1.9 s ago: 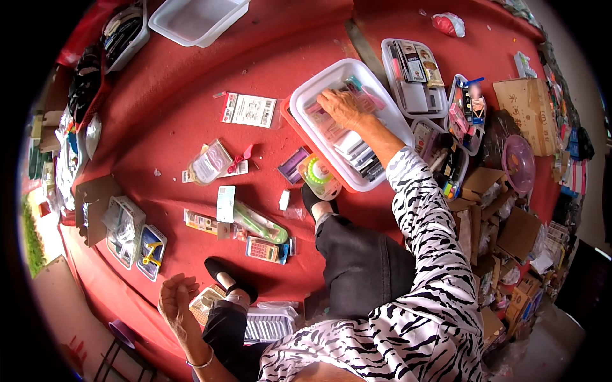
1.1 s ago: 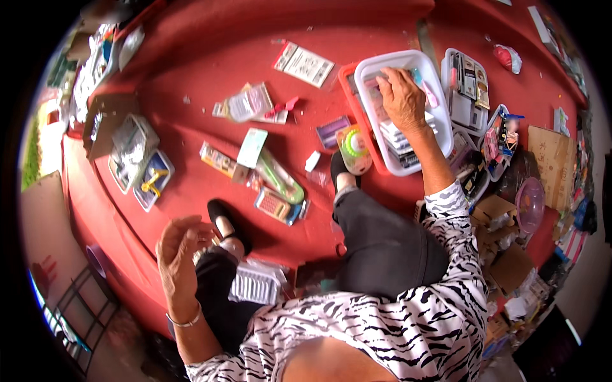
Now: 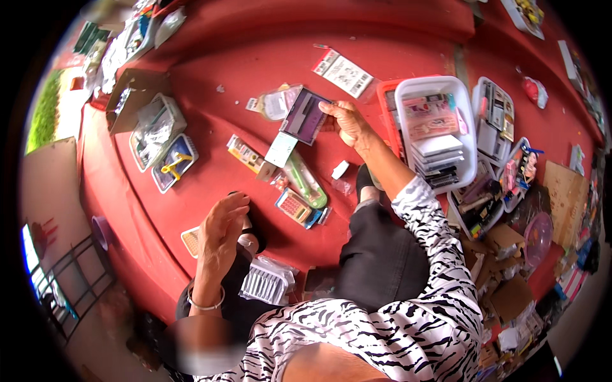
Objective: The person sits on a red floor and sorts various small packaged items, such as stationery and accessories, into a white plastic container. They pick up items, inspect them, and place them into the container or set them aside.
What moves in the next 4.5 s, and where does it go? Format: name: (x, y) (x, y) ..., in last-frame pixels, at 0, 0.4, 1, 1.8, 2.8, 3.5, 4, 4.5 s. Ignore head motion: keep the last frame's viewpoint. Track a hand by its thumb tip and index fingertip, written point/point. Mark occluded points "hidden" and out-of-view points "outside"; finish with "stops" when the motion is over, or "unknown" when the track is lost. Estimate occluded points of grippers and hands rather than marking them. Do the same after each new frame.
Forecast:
flat purple case with black back: (306, 116) (253, 164) (245, 210) (219, 206) (221, 203) (197, 236) (229, 219) (191, 259)
white packet with red header: (345, 74) (345, 74) (345, 74) (339, 71) (336, 77) (329, 166) stops
left hand: (242, 217)/(243, 199) (218, 190)/(253, 187) (240, 215)/(246, 202) (210, 218)/(212, 208) (210, 214)/(213, 202) (202, 216)/(203, 202) (147, 195)/(144, 170) (137, 193)/(134, 163)
right hand: (321, 106)/(314, 108) (278, 173)/(264, 160) (334, 100)/(339, 83) (343, 86)/(348, 76) (350, 103)/(349, 97) (281, 138)/(296, 137) (240, 210)/(256, 201) (197, 233)/(216, 228)

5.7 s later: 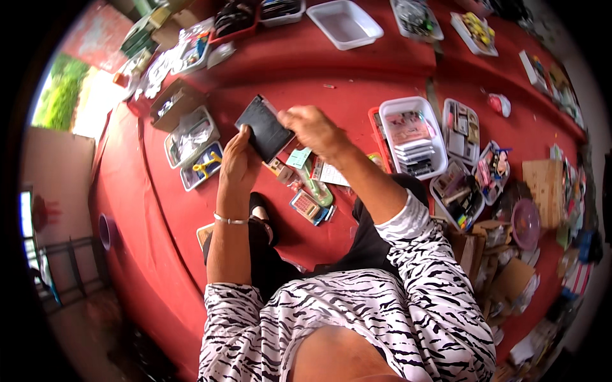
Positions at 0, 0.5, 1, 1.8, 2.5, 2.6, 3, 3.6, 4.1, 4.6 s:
flat purple case with black back: (265, 129) (250, 152) (447, 146) (413, 161) (411, 142) (412, 142) (412, 146) stops
left hand: (243, 123)/(256, 123) (251, 144)/(269, 146) (259, 145)/(271, 146) (282, 170)/(287, 171) (292, 170)/(299, 175) (292, 171)/(299, 175) (296, 172)/(302, 175) (300, 175)/(305, 180) (296, 176)/(302, 179) (301, 180)/(305, 185)
right hand: (279, 116)/(279, 128) (277, 141)/(261, 133) (455, 154)/(457, 148) (421, 166)/(419, 158) (422, 144)/(420, 135) (422, 145)/(420, 137) (425, 151)/(423, 150) (428, 153)/(424, 146) (425, 156)/(423, 152) (417, 158)/(417, 156)

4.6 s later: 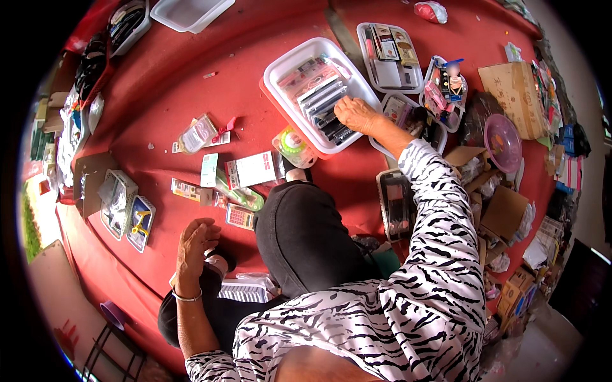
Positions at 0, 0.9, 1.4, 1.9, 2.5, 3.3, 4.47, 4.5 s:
white packet with red header: (254, 169) (254, 169) (254, 169) (254, 169) (254, 166) (221, 125) (200, 207) (200, 207)
small white block: hidden hidden hidden hidden hidden (189, 243) (233, 177) (233, 177)
left hand: (204, 223)/(212, 222) (215, 231)/(223, 228) (153, 213)/(160, 199) (122, 210)/(118, 204) (116, 262)/(115, 246) (117, 241)/(121, 227) (127, 249)/(131, 238) (127, 247)/(131, 235)
right hand: (343, 113)/(342, 110) (319, 125)/(324, 98) (319, 125)/(322, 95) (231, 106)/(243, 91) (270, 183)/(253, 159) (217, 119)/(224, 115) (250, 173)/(252, 170) (247, 173)/(250, 172)

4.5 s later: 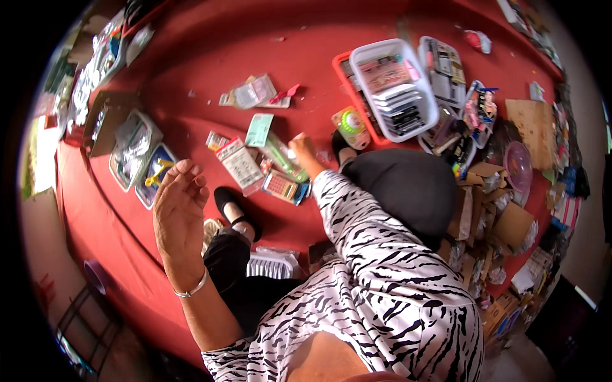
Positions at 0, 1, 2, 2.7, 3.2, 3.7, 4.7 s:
small white block: (298, 138) (412, 186) hidden hidden hidden hidden hidden
pink calculator in blue blister pack: (283, 187) (283, 187) (283, 187) (283, 187) (277, 182) (249, 157) (234, 130)
left hand: (177, 177)/(185, 164) (207, 144)/(214, 138) (194, 129)/(201, 115) (153, 168)/(168, 151) (153, 197)/(159, 175) (169, 168)/(174, 152) (196, 121)/(228, 121)
right hand: (292, 144)/(294, 144) (393, 162)/(387, 164) (433, 91)/(430, 88) (272, 182)/(273, 170) (285, 193)/(273, 167) (254, 150)/(247, 154) (246, 106)/(248, 110)

